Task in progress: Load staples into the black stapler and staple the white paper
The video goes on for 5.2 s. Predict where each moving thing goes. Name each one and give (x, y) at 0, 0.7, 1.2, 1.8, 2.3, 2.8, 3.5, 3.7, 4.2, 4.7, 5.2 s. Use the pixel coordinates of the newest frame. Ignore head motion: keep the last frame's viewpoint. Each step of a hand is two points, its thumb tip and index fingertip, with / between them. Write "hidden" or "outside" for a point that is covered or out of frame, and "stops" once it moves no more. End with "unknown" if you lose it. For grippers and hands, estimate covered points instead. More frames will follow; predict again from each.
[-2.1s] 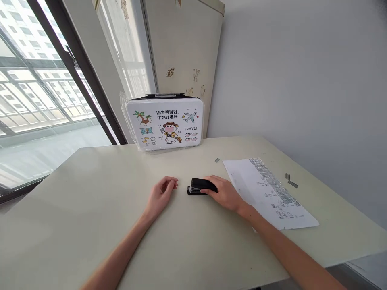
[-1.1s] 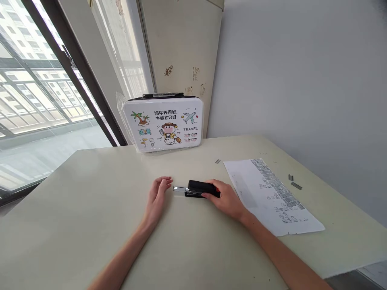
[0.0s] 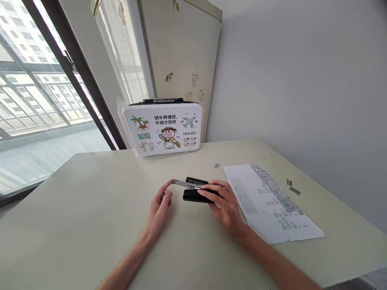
black stapler: (200, 191) (202, 188) (182, 172) (178, 171) stops
short silver staple strip: hidden hidden (171, 202) (175, 202) (266, 179) (286, 183) stops
left hand: (171, 191)/(173, 181) (175, 193)/(176, 191) (166, 189)/(175, 189) (167, 190)/(178, 188) (169, 189)/(181, 191) (171, 189)/(180, 191) (177, 191)/(180, 194) stops
right hand: (209, 196)/(199, 191) (206, 194)/(202, 184) (182, 175)/(180, 168) (173, 204)/(175, 202) (267, 185)/(268, 185) (280, 185)/(280, 183) (204, 213)/(203, 220) (204, 214)/(204, 221) (204, 215)/(203, 222) (203, 215)/(203, 222) (259, 195)/(254, 184)

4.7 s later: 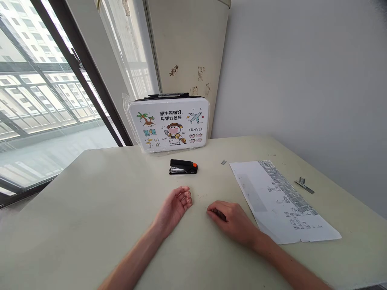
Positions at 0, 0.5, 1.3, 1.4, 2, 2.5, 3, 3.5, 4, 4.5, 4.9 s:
black stapler: (183, 167) (183, 167) (183, 167) (183, 167) (183, 167) (183, 168) (220, 175) (250, 210) stops
white printed paper: (278, 201) (278, 202) (263, 217) (257, 224) (188, 242) (187, 244) (179, 236) (178, 228) stops
left hand: (185, 188)/(187, 190) (184, 189)/(187, 191) (185, 189)/(188, 192) (185, 188)/(190, 192) (189, 202)/(190, 192) (188, 204)/(189, 191) (181, 199)/(182, 187) (180, 197)/(181, 184) (180, 196)/(181, 183) (179, 195)/(181, 183) (218, 209)/(219, 200)
right hand: (210, 211)/(210, 218) (268, 192)/(263, 181) (252, 218)/(248, 194) (245, 224)/(240, 199) (197, 224)/(191, 206) (189, 171)/(188, 163) (225, 178)/(226, 172) (258, 210)/(252, 202) (270, 199)/(257, 195) (267, 198)/(256, 197) (264, 202)/(254, 199)

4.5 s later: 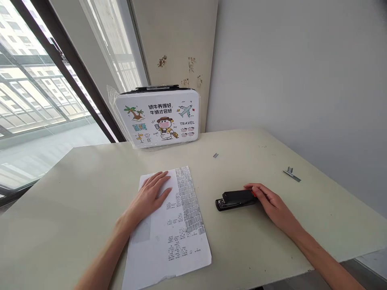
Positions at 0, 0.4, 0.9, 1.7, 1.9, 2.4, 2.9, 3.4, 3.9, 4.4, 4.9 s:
black stapler: (238, 199) (238, 199) (242, 197) (242, 195) (241, 196) (240, 198) (240, 198) (240, 202) (242, 203) (241, 206) (233, 217)
white printed paper: (167, 223) (167, 223) (167, 223) (167, 223) (167, 223) (167, 223) (167, 223) (167, 223) (167, 223) (167, 223) (169, 233)
short silver staple strip: (216, 155) (216, 155) (216, 155) (212, 161) (211, 163) (210, 199) (211, 202) hidden hidden hidden hidden
left hand: (170, 190)/(171, 178) (206, 201)/(207, 192) (214, 206)/(210, 202) (219, 155)/(218, 155) (212, 163)/(214, 163) (212, 199)/(214, 198) (215, 204)/(214, 201) (220, 214)/(216, 214) (229, 207)/(215, 205) (210, 227)/(207, 215) outside/(194, 255)
right hand: (254, 188)/(245, 188) (251, 192)/(242, 190) (247, 198)/(244, 193) (246, 197)/(243, 190) (246, 198)/(243, 191) (245, 201)/(244, 193) (245, 201)/(244, 192) (246, 202)/(242, 191) (246, 202)/(240, 191) (246, 208)/(243, 199) (238, 218)/(234, 211)

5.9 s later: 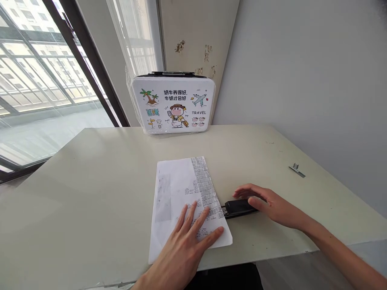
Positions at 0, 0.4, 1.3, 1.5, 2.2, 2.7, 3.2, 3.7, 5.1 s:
black stapler: (241, 207) (237, 210) (232, 213) (232, 213) (232, 215) (234, 214) (233, 215) (232, 216) (246, 208)
left hand: (185, 245)/(223, 229) (190, 243)/(226, 228) (199, 244)/(229, 230) stops
right hand: (245, 199)/(235, 196) (229, 185)/(220, 188) (214, 187)/(212, 182) (214, 187)/(213, 183) (214, 189)/(212, 184) (218, 186)/(214, 182) (217, 187)/(213, 184) (216, 189)/(214, 185) (248, 211)/(243, 206)

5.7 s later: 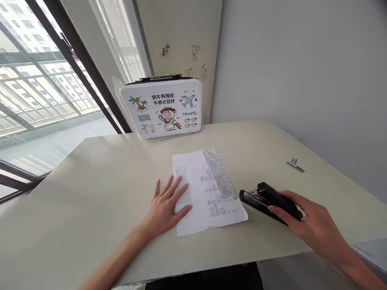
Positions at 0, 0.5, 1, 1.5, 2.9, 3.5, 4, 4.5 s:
black stapler: (270, 203) (261, 196) (201, 175) (191, 174) (187, 169) (188, 169) (192, 164) (193, 163)
white printed paper: (204, 191) (249, 165) (250, 171) stops
left hand: (189, 207)/(190, 185) (240, 176)/(236, 164) (168, 164)/(174, 167) (166, 163)/(171, 166) (161, 163)/(170, 160) (163, 163)/(171, 161) (171, 166)/(172, 157) (177, 171)/(174, 156)
right hand: (270, 207)/(271, 204) (260, 196)/(263, 194) (199, 176)/(204, 175) (201, 162)/(197, 168) (197, 175)/(182, 170) (198, 175)/(181, 172) (200, 170)/(186, 163) (201, 169)/(188, 161)

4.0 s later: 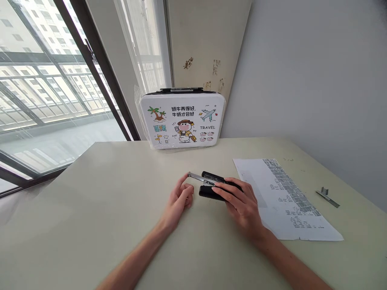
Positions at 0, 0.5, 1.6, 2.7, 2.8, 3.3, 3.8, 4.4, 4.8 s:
black stapler: (216, 186) (218, 185) (217, 185) (187, 163) stops
short silver staple strip: hidden hidden hidden hidden hidden (215, 198) (318, 187) (320, 191) (320, 191)
left hand: (192, 186)/(191, 173) (199, 193)/(193, 172) (198, 193)/(197, 180) (173, 181)/(182, 179) (173, 180)/(184, 179) (175, 180)/(188, 176) (178, 179)/(188, 178) (193, 188)/(185, 199) (207, 221)/(195, 222)
right hand: (226, 195)/(214, 187) (227, 194)/(217, 185) (224, 192)/(216, 181) (184, 202)/(187, 192) (184, 203)/(189, 193) (216, 198)/(215, 191) (315, 188)/(314, 190) (224, 201)/(222, 206) (212, 212)/(208, 218)

